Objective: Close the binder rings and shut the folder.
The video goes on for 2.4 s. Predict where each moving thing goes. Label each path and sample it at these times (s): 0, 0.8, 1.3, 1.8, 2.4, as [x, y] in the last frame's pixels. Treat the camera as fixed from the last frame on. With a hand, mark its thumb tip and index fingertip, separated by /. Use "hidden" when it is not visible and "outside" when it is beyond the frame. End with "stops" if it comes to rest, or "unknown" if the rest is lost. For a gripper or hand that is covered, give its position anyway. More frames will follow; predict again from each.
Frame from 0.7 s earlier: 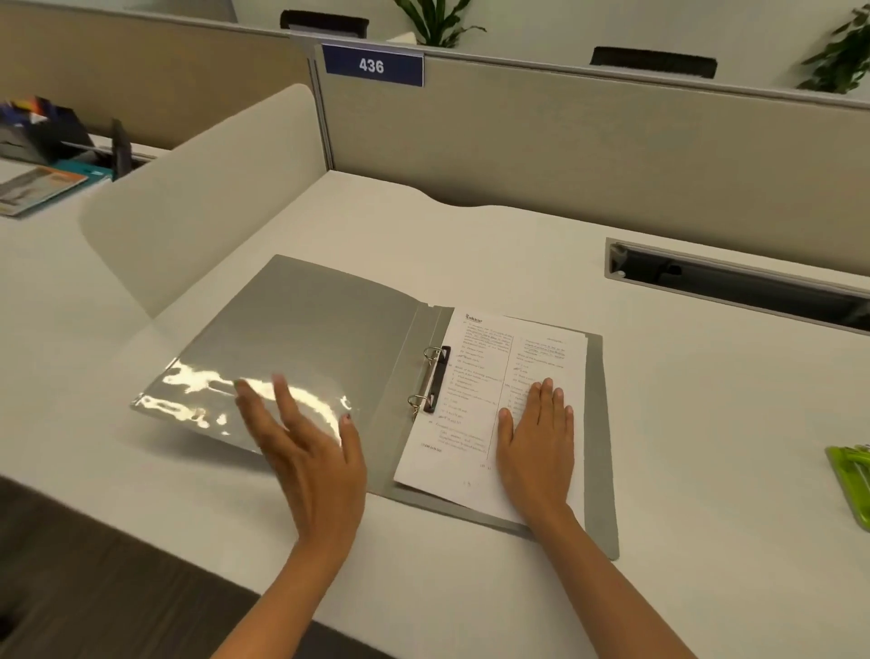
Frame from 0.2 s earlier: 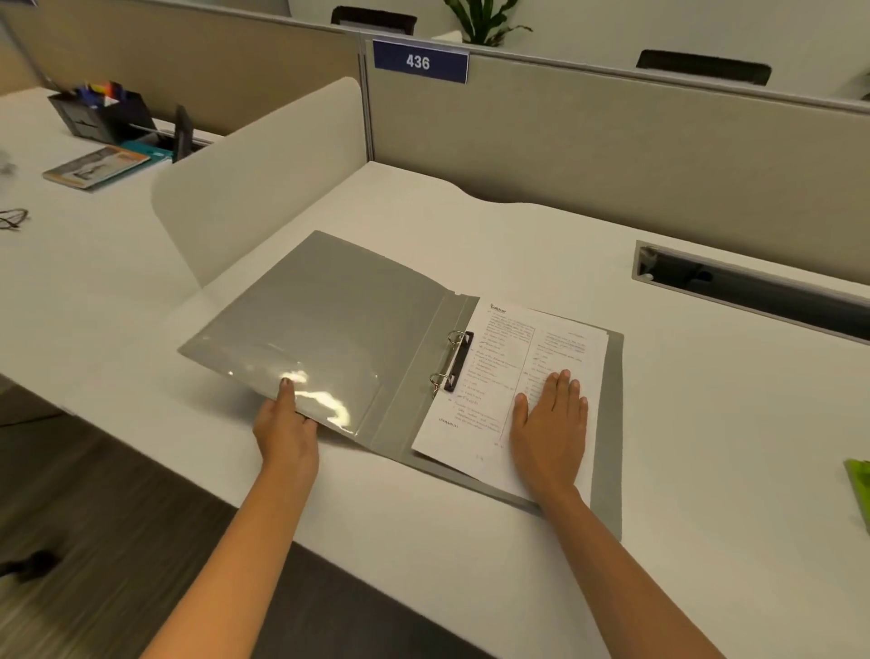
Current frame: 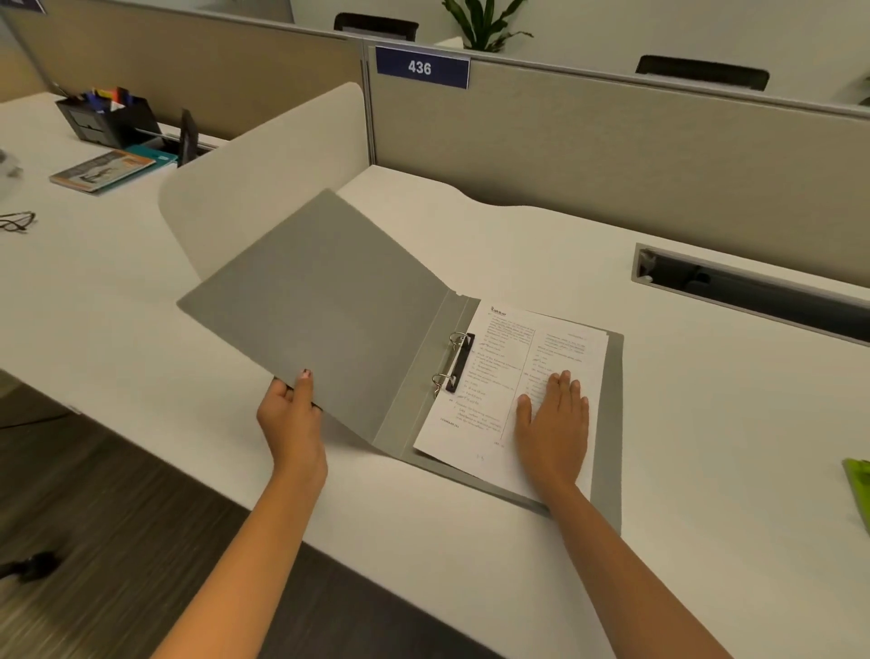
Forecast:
grey ring binder folder: [421, 367] [543, 373] [528, 391] stops
left hand: [310, 372]/[313, 358] [475, 399]/[488, 368] [546, 444]/[533, 412] [548, 435]/[525, 398] [575, 404]/[562, 360]
right hand: [529, 396]/[560, 374] [645, 399]/[614, 394] [614, 458]/[631, 439] [605, 470]/[627, 442] [636, 428]/[638, 416]

